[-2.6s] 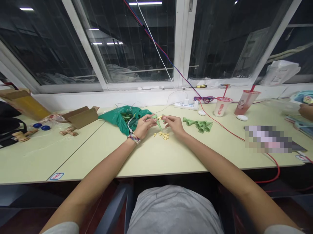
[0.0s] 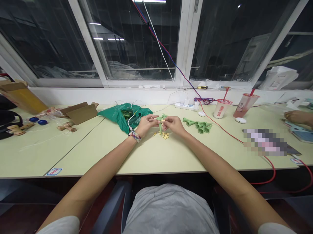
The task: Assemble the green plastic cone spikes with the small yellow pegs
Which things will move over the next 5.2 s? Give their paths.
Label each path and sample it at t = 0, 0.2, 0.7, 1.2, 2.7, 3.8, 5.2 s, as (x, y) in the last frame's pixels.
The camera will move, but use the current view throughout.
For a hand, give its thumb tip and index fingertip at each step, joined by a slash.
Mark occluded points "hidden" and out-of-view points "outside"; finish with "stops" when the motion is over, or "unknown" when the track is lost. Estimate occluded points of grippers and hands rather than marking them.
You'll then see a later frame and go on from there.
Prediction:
green plastic cone spike: (160, 125) (160, 126) (152, 119) (152, 119) (158, 124) stops
left hand: (161, 122)/(159, 118) (162, 124)/(159, 118) (155, 116)/(150, 111) (155, 115)/(150, 112) (161, 121)/(157, 117) (161, 120)/(157, 115) (163, 123)/(159, 116)
right hand: (161, 122)/(163, 124) (161, 122)/(163, 125) (161, 128)/(159, 128) (157, 133)/(154, 134) (162, 120)/(164, 116) (168, 115)/(167, 116) (163, 120)/(165, 125)

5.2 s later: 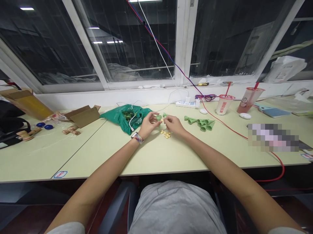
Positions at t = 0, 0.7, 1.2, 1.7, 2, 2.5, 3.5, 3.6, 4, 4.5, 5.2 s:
left hand: (164, 123)/(160, 115) (163, 121)/(159, 114) (164, 122)/(160, 115) (164, 120)/(160, 118) (164, 121)/(163, 123) (165, 123)/(163, 124) (165, 123)/(164, 122) (165, 123)/(163, 122) stops

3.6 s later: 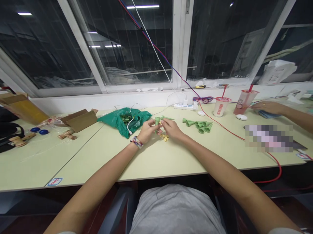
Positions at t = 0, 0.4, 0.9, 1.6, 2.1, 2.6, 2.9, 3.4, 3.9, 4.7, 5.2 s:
left hand: (163, 126)/(162, 125) (162, 125)/(161, 127) (164, 126)/(161, 127) (164, 126)/(161, 127) (164, 126)/(162, 125) (164, 124)/(161, 126) (166, 126)/(163, 127) (165, 125)/(161, 127) (165, 124)/(161, 128) (163, 122)/(164, 123) (160, 119)/(157, 115)

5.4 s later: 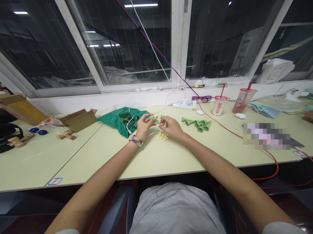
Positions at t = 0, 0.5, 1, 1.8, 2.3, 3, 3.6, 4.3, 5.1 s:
green plastic cone spike: (156, 120) (167, 121) stops
green plastic cone spike: (186, 120) hidden hidden hidden (166, 116) (157, 118) (146, 117) (146, 119) (146, 120)
left hand: (157, 118)/(153, 115) (156, 119)/(155, 113) (157, 120)/(157, 115) (156, 121)/(157, 118) (161, 124)/(159, 117) (157, 118)/(157, 110) (148, 115)/(144, 110) (147, 115)/(144, 112) (148, 116)/(146, 112)
right hand: (160, 127)/(161, 125) (175, 119)/(174, 120) (177, 119)/(175, 120) (183, 122)/(181, 119) (165, 118)/(163, 112) (164, 117)/(163, 115) (141, 143)/(139, 143) (147, 141)/(142, 142) (148, 142)/(146, 145)

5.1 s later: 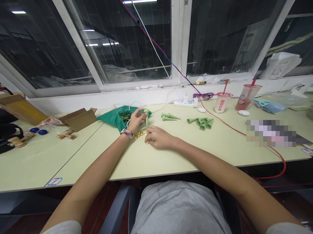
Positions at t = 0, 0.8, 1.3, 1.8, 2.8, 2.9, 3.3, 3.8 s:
green plastic cone spike: (147, 118) (155, 121) (156, 122) (156, 119) (159, 121) (158, 120) (159, 121) (153, 120)
small yellow peg: (147, 142) (157, 118) (157, 117) (159, 117) (160, 116) (160, 116) (160, 116) (155, 113)
left hand: (149, 114)/(146, 111) (155, 120)/(156, 113) (157, 121)/(157, 115) (158, 120)/(156, 112) (160, 121)/(160, 115) (159, 120)/(160, 115) (160, 121)/(160, 116) (155, 117)/(156, 113)
right hand: (149, 141)/(147, 144) (159, 119)/(159, 119) (159, 119)/(158, 119) (160, 116)/(161, 115) stops

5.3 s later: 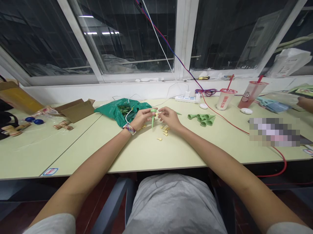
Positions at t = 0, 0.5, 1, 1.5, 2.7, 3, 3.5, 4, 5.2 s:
green plastic cone spike: (153, 117) (153, 117) (153, 118) (153, 118) (157, 118) (157, 117) (158, 117) (157, 112) (157, 117)
right hand: (158, 115)/(159, 113) (159, 112)/(160, 116) (159, 112)/(161, 118) (159, 113)/(161, 117) (160, 111)/(164, 118) (160, 112)/(162, 117) (160, 111)/(161, 117) (161, 108)/(162, 117) (159, 111)/(162, 117)

